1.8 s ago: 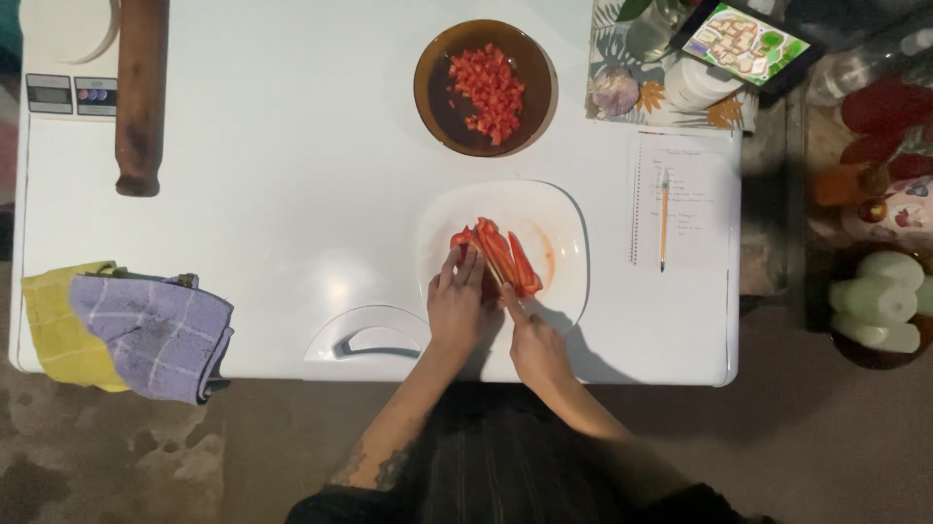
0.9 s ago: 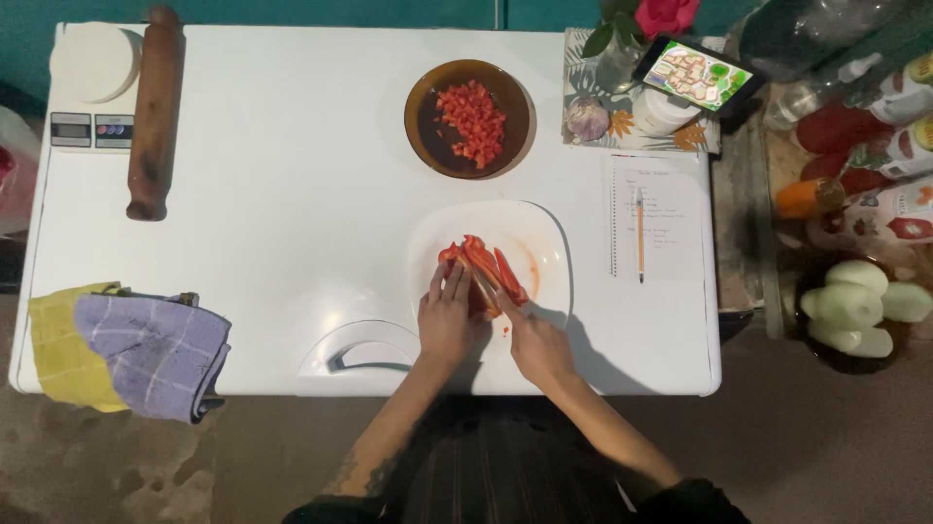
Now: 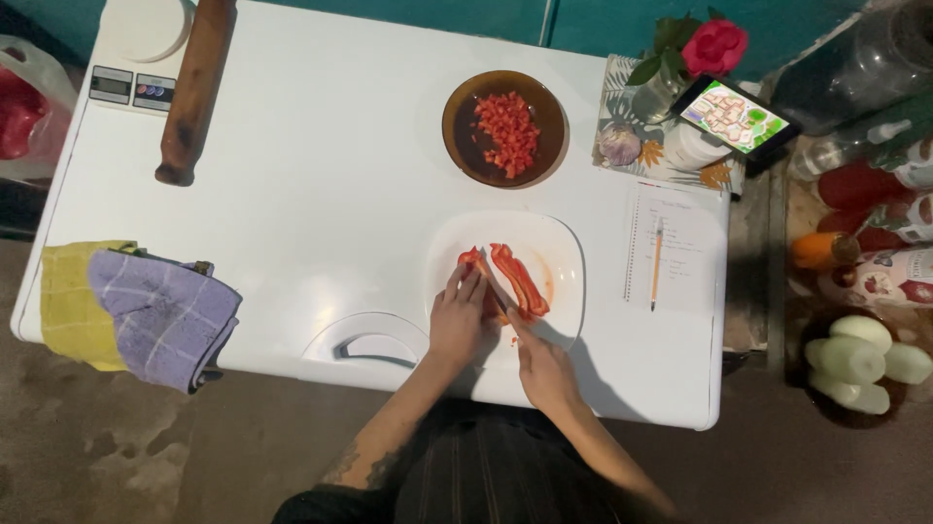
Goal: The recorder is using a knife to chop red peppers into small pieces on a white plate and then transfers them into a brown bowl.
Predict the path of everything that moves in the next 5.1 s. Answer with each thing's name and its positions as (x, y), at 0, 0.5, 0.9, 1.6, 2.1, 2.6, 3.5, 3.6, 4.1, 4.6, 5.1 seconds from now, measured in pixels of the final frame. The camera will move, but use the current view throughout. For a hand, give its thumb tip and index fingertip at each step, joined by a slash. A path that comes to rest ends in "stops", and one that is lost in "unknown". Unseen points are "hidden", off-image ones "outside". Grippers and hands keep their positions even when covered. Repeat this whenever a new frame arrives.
small kitchen knife: (499, 293) (495, 278) (492, 268) (507, 314) (518, 339) (494, 272) (506, 312) (509, 323) (518, 339) (505, 289) (493, 274)
right hand: (522, 345)/(513, 308) (510, 328)/(509, 287) (502, 320)/(500, 274) (530, 375)/(519, 323) (544, 395)/(538, 353) (501, 332)/(503, 286) (527, 383)/(519, 329) (531, 394)/(525, 337) (541, 398)/(532, 345) (533, 340)/(525, 299) (502, 326)/(503, 282)

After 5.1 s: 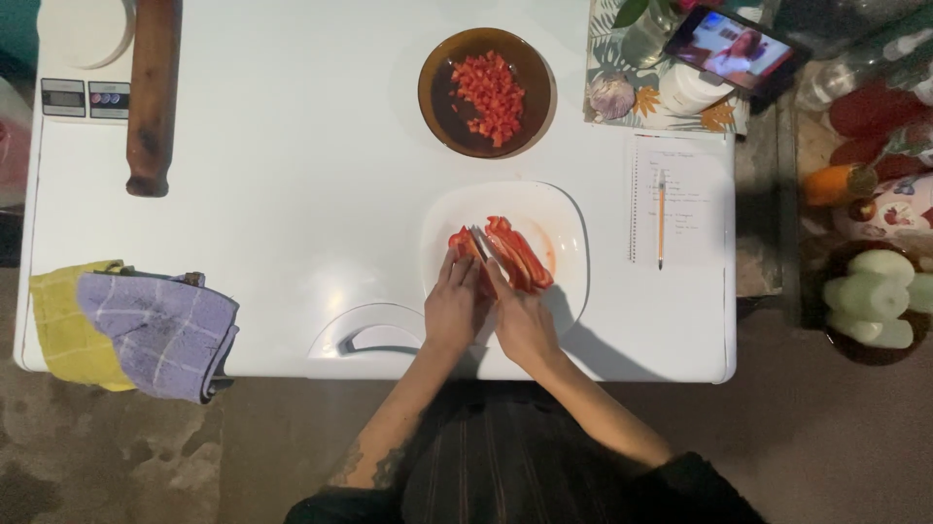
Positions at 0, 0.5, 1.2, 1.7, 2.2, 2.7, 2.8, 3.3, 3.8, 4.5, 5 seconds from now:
small kitchen knife: (484, 252) (476, 240) (494, 275) (510, 304) (518, 323) (496, 278) (493, 271) (482, 252) (478, 250) (517, 312) (480, 256)
right hand: (499, 305)/(495, 259) (491, 296)/(485, 245) (513, 329)/(503, 275) (534, 364)/(520, 308) (548, 388)/(535, 334) (536, 351)/(525, 307) (537, 343)/(525, 296) (500, 314)/(495, 262) (493, 308)/(487, 253) (549, 373)/(533, 321) (494, 312)/(494, 264)

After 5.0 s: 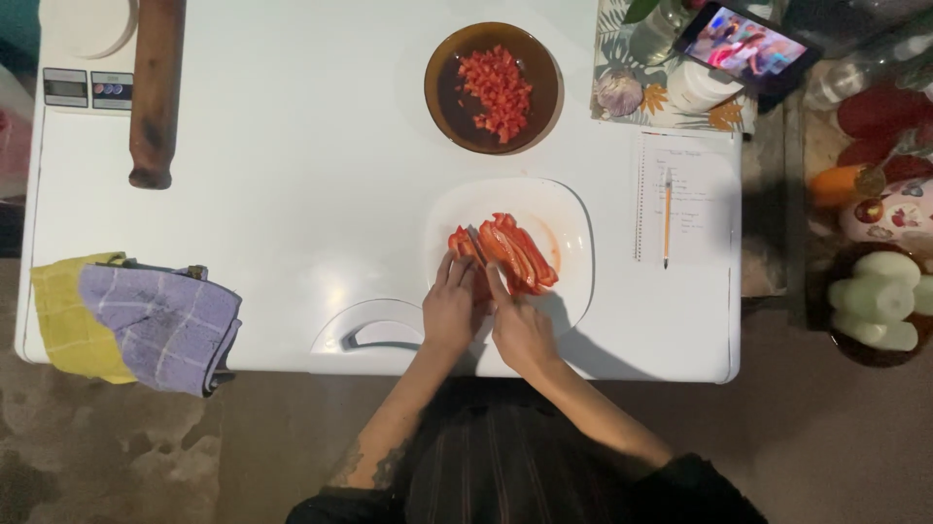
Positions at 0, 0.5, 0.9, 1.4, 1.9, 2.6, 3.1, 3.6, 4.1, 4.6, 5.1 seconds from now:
small kitchen knife: (483, 253) (474, 241) (492, 272) (516, 313) (507, 293) (478, 241) (507, 304) (522, 328) (479, 244) (479, 248) (479, 258)
left hand: (489, 306)/(474, 263) (477, 301)/(472, 262) (480, 296)/(476, 263) (494, 305)/(475, 260) (491, 305)/(467, 258) (478, 297)/(468, 255) (496, 302)/(467, 251) (493, 305)/(465, 253) (469, 294)/(468, 255) (479, 302)/(469, 254) (476, 301)/(469, 253)
right hand: (496, 310)/(497, 261) (495, 301)/(487, 251) (503, 316)/(492, 265) (537, 368)/(520, 316) (534, 358)/(526, 309) (490, 303)/(490, 250) (523, 350)/(510, 297) (554, 392)/(540, 340) (484, 305)/(490, 259) (481, 306)/(486, 256) (494, 313)/(492, 265)

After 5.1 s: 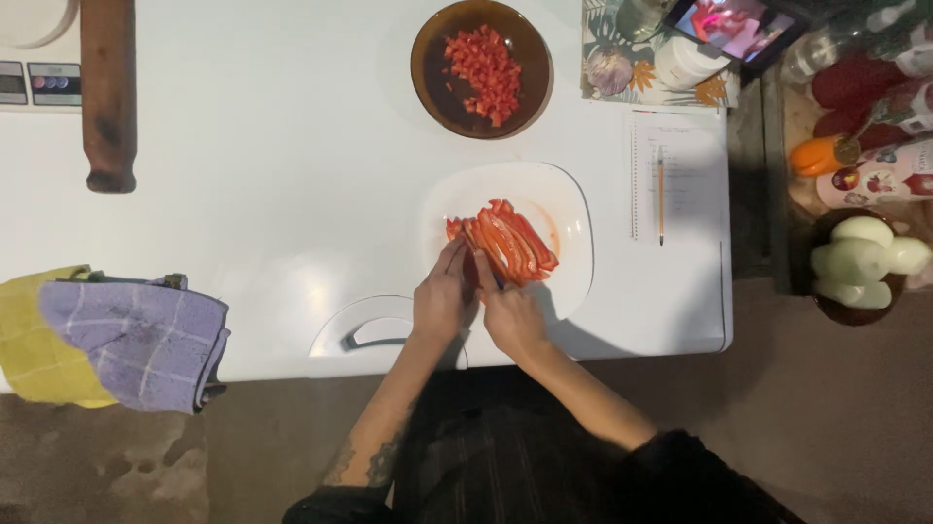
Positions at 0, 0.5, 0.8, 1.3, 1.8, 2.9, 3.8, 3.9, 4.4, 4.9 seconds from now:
small kitchen knife: (474, 247) (515, 305) (493, 269) (474, 240) (468, 230) (477, 247) (484, 260) (480, 254) (471, 242) (466, 233)
right hand: (493, 302)/(487, 254) (542, 362)/(526, 308) (525, 324)/(510, 273) (492, 296)/(488, 249) (487, 289)/(479, 238) (491, 297)/(487, 251) (515, 319)/(498, 270) (514, 309)/(497, 260) (498, 291)/(483, 245) (478, 290)/(481, 243)

